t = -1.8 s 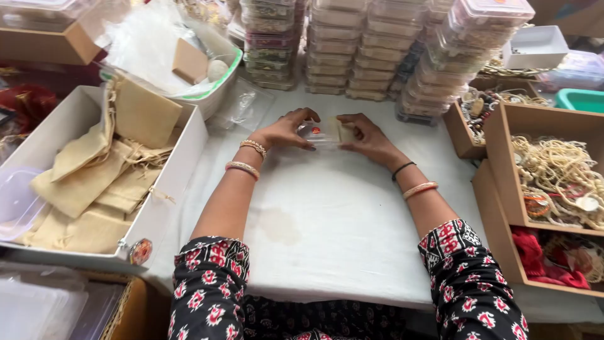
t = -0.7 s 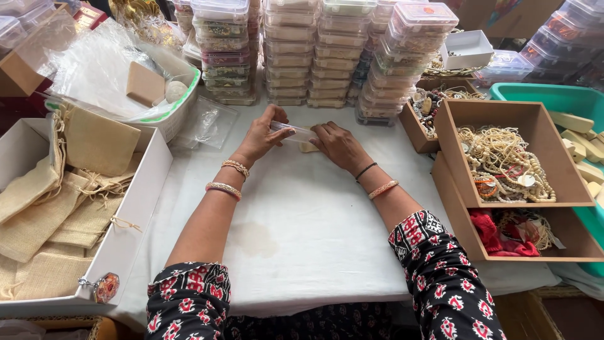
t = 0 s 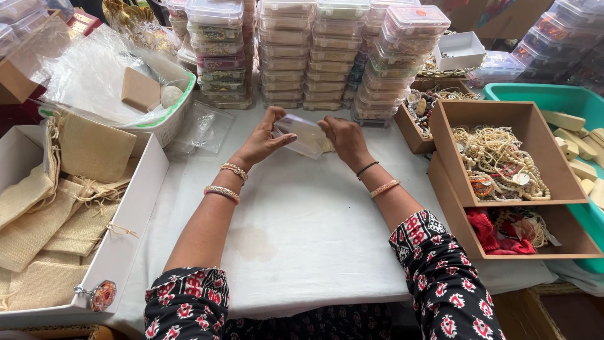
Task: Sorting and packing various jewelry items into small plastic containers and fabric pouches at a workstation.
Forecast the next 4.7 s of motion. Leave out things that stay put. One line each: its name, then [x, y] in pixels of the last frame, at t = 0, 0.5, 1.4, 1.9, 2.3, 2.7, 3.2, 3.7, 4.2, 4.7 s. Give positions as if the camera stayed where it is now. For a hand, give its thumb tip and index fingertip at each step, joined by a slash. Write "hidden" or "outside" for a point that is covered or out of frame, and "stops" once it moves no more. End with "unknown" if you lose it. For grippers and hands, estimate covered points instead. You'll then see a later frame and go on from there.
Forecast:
clear plastic box with orange sticker: [301, 136] [282, 118] [305, 146] [309, 146] [310, 150] [314, 149] [318, 149] [313, 141] [311, 138] [308, 141]
folded beige fabric pouch: [326, 144] [313, 140] [304, 134] [308, 146] [311, 152] [316, 152] [319, 151] [312, 144] stops
left hand: [296, 137]/[287, 115] [276, 141]/[265, 95] [300, 155]/[292, 112] [291, 131]/[288, 134] [298, 142]/[296, 141] [301, 147]/[298, 144] [309, 148]/[300, 151] [301, 143]/[297, 133] [293, 150]/[293, 113] [287, 148]/[294, 135]
right hand: [319, 123]/[325, 127] [321, 140]/[323, 119] [315, 135]/[316, 123] [313, 132]/[314, 129] [314, 138]/[316, 137] [313, 140]/[314, 132] [322, 150]/[324, 142] [327, 141]/[328, 136] [334, 116]/[331, 112] [322, 158]/[326, 144]

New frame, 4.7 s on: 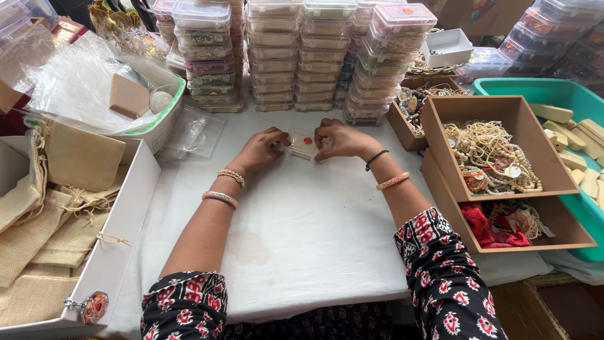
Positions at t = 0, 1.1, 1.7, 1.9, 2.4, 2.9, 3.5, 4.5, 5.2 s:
clear plastic box with orange sticker: [302, 145] [307, 147] [284, 124] [282, 130] [293, 118] outside outside outside outside
folded beige fabric pouch: [302, 147] [308, 149] [281, 126] [278, 131] [281, 121] hidden hidden hidden hidden
left hand: [281, 154]/[288, 140] [292, 154]/[291, 144] [265, 132]/[263, 123] [259, 141]/[261, 126] [266, 131]/[263, 121] [183, 23]/[178, 9] [183, 6]/outside [294, 146]/[288, 124] [292, 148]/[287, 126]
right hand: [316, 162]/[321, 149] [312, 152]/[321, 144] [318, 135]/[322, 136] [317, 141]/[322, 137] [318, 141]/[323, 137] [318, 140]/[323, 136] [318, 140]/[324, 137] [316, 141]/[321, 137] [349, 119]/[356, 108]

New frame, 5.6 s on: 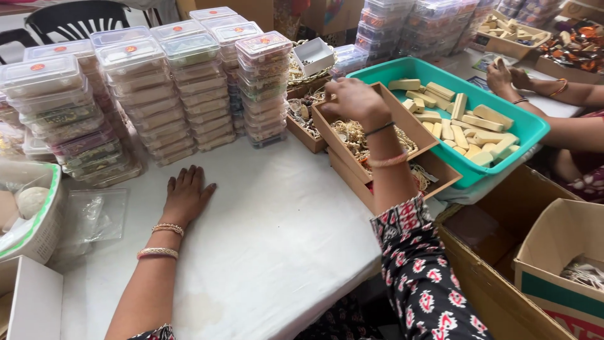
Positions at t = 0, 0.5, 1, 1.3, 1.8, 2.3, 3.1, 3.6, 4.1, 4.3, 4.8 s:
orange bead necklace with pendant: hidden hidden hidden hidden [382, 137] [409, 81] [323, 145] [294, 223] stops
bunch of cream bead strings: [354, 137] [367, 121] [388, 94] [390, 107] stops
whitish bead bracelet: hidden hidden hidden hidden hidden hidden hidden hidden [375, 148] [379, 135] [389, 110]
left hand: [213, 186]/[199, 167] [212, 187]/[199, 168] [214, 187]/[200, 168] [214, 186]/[201, 166] [215, 185]/[203, 167] [216, 185]/[204, 166] [278, 187]/[274, 157] [293, 201]/[292, 208] stops
right hand: [321, 103]/[330, 97] [379, 120]/[376, 99] [383, 82]/[382, 64] [386, 107]/[381, 90] [380, 121]/[383, 120] [423, 37]/[425, 39] [317, 115]/[313, 112] [373, 149]/[370, 151] [377, 157]/[370, 140] [386, 135]/[382, 125] [396, 90]/[395, 85]

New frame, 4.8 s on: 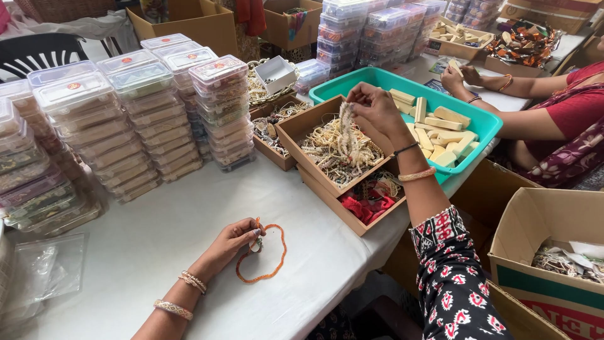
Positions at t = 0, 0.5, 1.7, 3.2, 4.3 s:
orange bead necklace with pendant: [263, 252] [263, 251] [262, 250] [255, 240] [252, 235]
red cord necklace: hidden hidden [354, 132] [306, 165] [284, 184]
whitish bead bracelet: [346, 127] [354, 161] hidden hidden hidden
left hand: [258, 231]/[259, 238] [259, 229]/[261, 236] [251, 226]/[253, 232] [234, 202]/[246, 198] [246, 212]/[252, 208]
right hand: [350, 107]/[349, 102] [350, 173]/[343, 164] [363, 93]/[361, 95] [279, 150]/[276, 147] [331, 146]/[326, 143]

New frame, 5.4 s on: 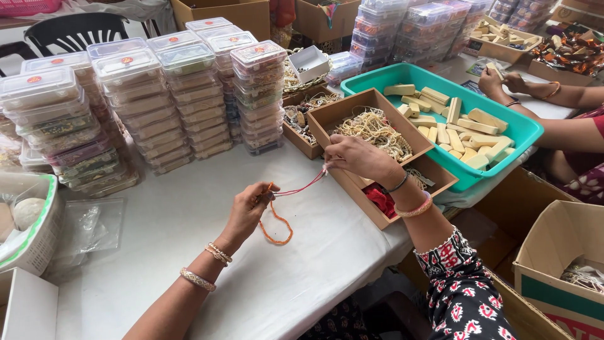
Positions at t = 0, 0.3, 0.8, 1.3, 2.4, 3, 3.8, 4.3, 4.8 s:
orange bead necklace with pendant: [275, 220] [275, 221] [275, 220] [270, 212] [214, 202] [229, 186] [225, 187] [219, 180] [204, 177]
red cord necklace: [300, 186] [297, 190] [294, 205] [286, 205] [220, 203] [232, 192] [228, 193] [219, 188] [206, 173]
small white beaded trinket: [327, 167] [315, 160] [321, 167] [361, 121] hidden hidden hidden hidden hidden
left hand: [272, 195]/[277, 189] [275, 197]/[281, 189] [276, 196]/[274, 190] [264, 189]/[268, 182] [213, 172]/[211, 155] [221, 186]/[223, 170] [228, 178]/[227, 160] [197, 147]/[202, 160] [153, 145]/[166, 148]
right hand: [324, 168]/[328, 162] [319, 154]/[319, 154] [316, 164]/[318, 159] [356, 115]/[358, 112] [239, 160]/[234, 168] [248, 148]/[242, 157] [243, 155]/[239, 165] [232, 180]/[231, 182] [233, 178]/[228, 180]

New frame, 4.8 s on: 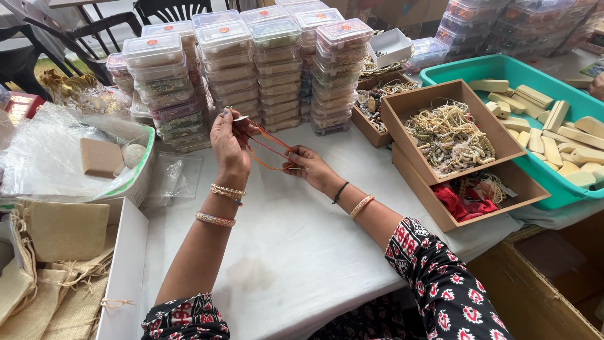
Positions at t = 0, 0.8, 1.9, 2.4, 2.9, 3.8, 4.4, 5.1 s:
orange bead necklace with pendant: [265, 147] [283, 158] [286, 162] [288, 170] stops
red cord necklace: [268, 144] [283, 160] [286, 165] [288, 172] stops
small clear zip bag: [176, 177] [176, 177] [176, 177] [176, 177] [176, 177] [173, 171] [212, 173] [236, 173]
left hand: [226, 110]/[237, 115] [276, 130]/[288, 142] [289, 162]/[284, 143] [280, 164]/[281, 159] [225, 149]/[223, 138] [216, 155]/[216, 145] [255, 156]/[257, 144] [175, 152]/[173, 154]
right hand: [291, 153]/[285, 154] [290, 150]/[288, 140] [296, 151]/[288, 144] [299, 162]/[294, 160] [301, 156]/[297, 153] [301, 140]/[301, 146] [295, 143]/[295, 146] [290, 154]/[289, 151]

